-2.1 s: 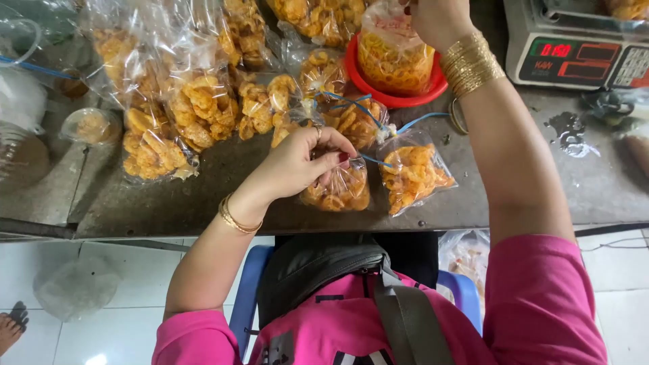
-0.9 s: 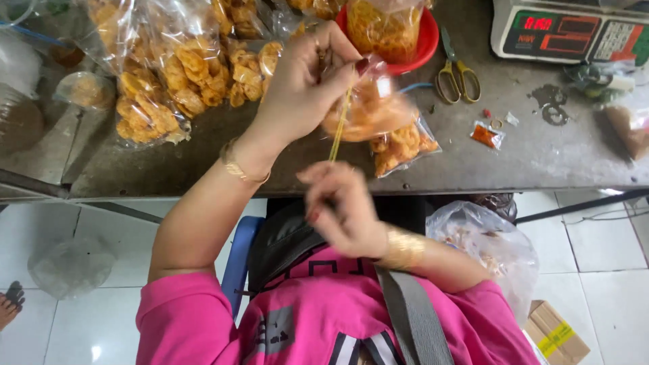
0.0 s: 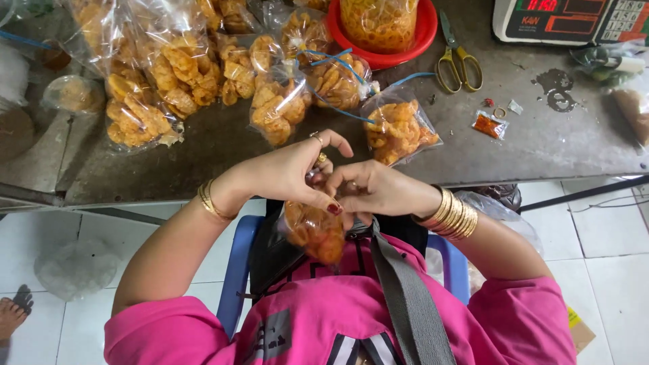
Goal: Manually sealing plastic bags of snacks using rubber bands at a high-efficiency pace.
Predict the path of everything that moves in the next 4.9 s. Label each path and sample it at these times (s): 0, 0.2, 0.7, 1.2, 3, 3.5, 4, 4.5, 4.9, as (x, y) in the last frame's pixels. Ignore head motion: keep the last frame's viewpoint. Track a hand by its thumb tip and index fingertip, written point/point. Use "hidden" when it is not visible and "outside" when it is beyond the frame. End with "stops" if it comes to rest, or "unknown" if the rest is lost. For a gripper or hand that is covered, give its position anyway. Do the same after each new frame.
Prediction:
clear bag of orange snacks: (314, 228) (329, 195) (330, 23) (305, 5) (360, 14) stops
left hand: (332, 204)/(344, 157) (329, 174)/(347, 144) (393, 35)/(396, 28) (373, 27)/(367, 20) (338, 22)/(356, 6) (235, 70)/(242, 42) outside (337, 75)/(333, 68) (328, 56)/(324, 48)
right hand: (337, 206)/(327, 199) (350, 183)/(363, 178) (443, 71)/(423, 69) (390, 58)/(402, 71) outside unknown

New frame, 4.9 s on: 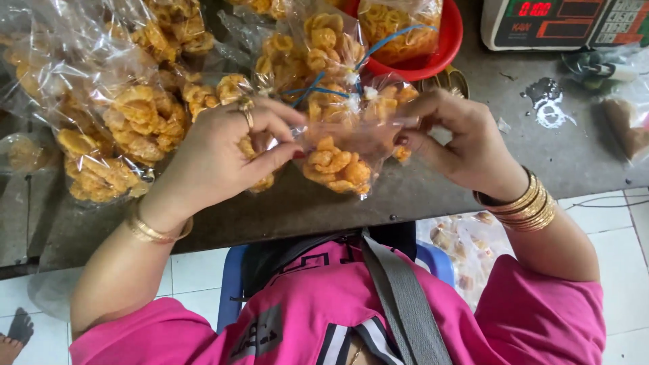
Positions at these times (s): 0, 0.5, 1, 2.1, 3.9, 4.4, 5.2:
clear bag of orange snacks: (340, 162) (333, 167) (329, 170) (330, 175) (324, 168) (330, 147) (297, 71)
left hand: (291, 152)/(286, 147) (304, 149)/(311, 126) (307, 138)/(333, 155) (331, 141)/(346, 131) (333, 125)/(335, 126) (336, 73)/(341, 74) (312, 8)/(302, 25)
right hand: (403, 135)/(410, 127) (396, 136)/(382, 110) (388, 131)/(364, 146) (347, 143)/(347, 142) unknown

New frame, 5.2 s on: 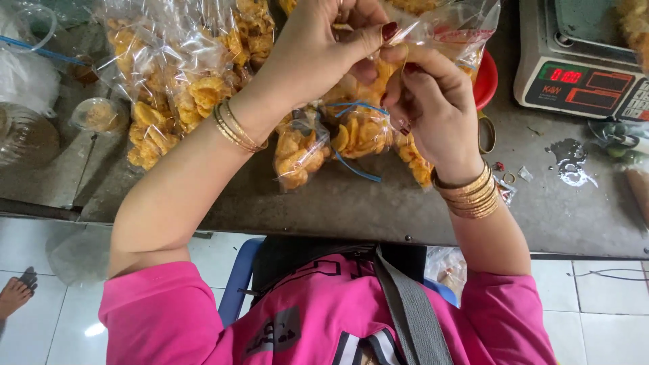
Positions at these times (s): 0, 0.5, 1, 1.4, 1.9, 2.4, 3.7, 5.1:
clear bag of orange snacks: (370, 76) (379, 74) (348, 132) (354, 124) (371, 174) (357, 184) (351, 212) (349, 196)
left hand: (394, 32)/(383, 43) (384, 51)/(376, 48) (377, 47)/(377, 39) (372, 51)/(373, 43) (368, 165)/(378, 166) (373, 189)/(385, 153) (376, 191)/(381, 193) (363, 159)/(361, 158)
right hand: (408, 72)/(385, 61) (403, 82)/(409, 83) (425, 90)/(426, 80) (415, 100)/(407, 85) (421, 165)/(419, 163) (381, 181)/(372, 182) (390, 187)/(391, 201) (376, 180)/(362, 160)

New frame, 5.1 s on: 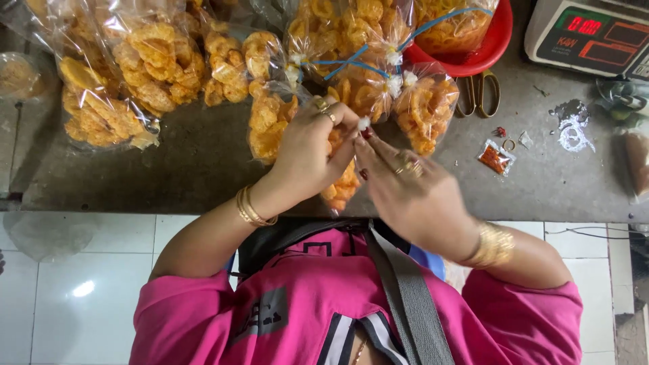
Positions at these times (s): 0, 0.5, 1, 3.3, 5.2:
clear bag of orange snacks: (342, 182) (356, 174) (354, 154) hidden hidden
left hand: (357, 135)/(355, 134) (353, 162)/(359, 149) (356, 129)/(366, 127) outside (458, 68)/outside

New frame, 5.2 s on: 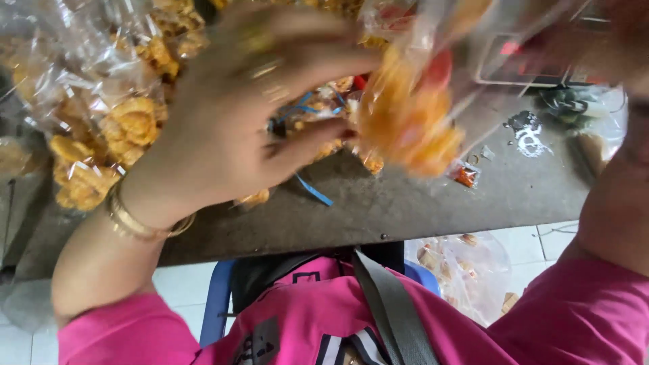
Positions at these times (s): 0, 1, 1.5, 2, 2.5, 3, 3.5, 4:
clear bag of orange snacks: (414, 112) (335, 252) (337, 198) (313, 202) (321, 178) (320, 179) (326, 192) (322, 191)
left hand: (358, 123)/(364, 73) (296, 240)/(271, 246) (317, 215)/(310, 213) (287, 181)/(274, 183) (277, 155)/(302, 147) (295, 154)/(317, 151) (334, 162)/(328, 177) (328, 170)/(335, 147)
right hand: (500, 94)/(491, 38) (387, 208)/(389, 222) (369, 199)/(371, 205) (396, 189)/(407, 173) (403, 146)/(379, 140) (385, 150)/(363, 152) (365, 150)/(349, 170) (348, 169)/(342, 167)

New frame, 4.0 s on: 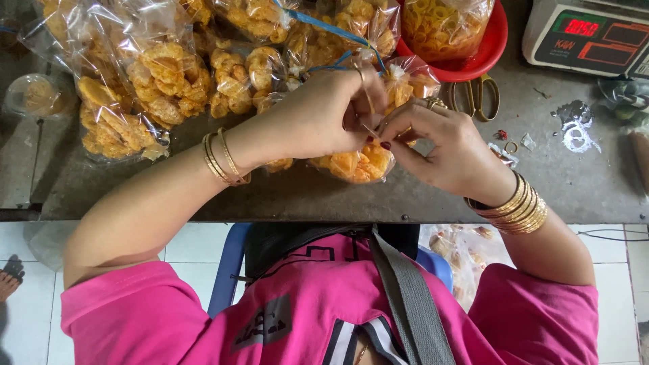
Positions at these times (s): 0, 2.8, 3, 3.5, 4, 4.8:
clear bag of orange snacks: (357, 160) (365, 140) (383, 107) (490, 64) (417, 9) (423, 6)
yellow rubber band: hidden hidden (411, 26) (374, 113) (388, 89) (411, 51)
left hand: (366, 139)/(377, 114) (375, 102)/(376, 103) (389, 54)/(400, 32) (454, 17)/(459, 9) outside/(387, 0) (417, 13)/(405, 6)

